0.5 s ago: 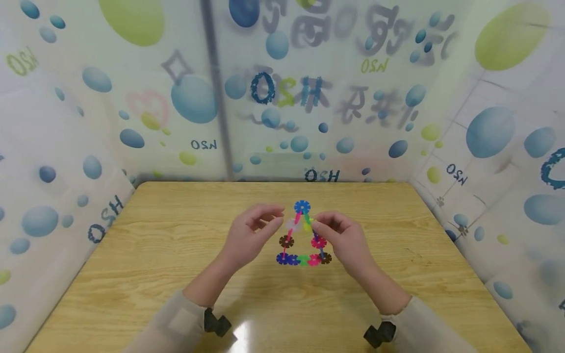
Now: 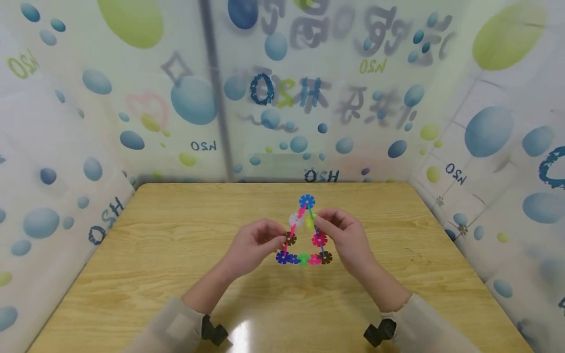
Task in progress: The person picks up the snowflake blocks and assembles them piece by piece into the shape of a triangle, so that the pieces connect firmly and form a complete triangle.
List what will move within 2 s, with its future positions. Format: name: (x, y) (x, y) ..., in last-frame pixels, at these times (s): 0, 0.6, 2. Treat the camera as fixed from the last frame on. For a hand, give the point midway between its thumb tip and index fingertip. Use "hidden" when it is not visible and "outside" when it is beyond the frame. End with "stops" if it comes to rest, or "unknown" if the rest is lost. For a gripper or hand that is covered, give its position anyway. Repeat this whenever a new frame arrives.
right hand: (311, 219) (313, 232) (305, 237)

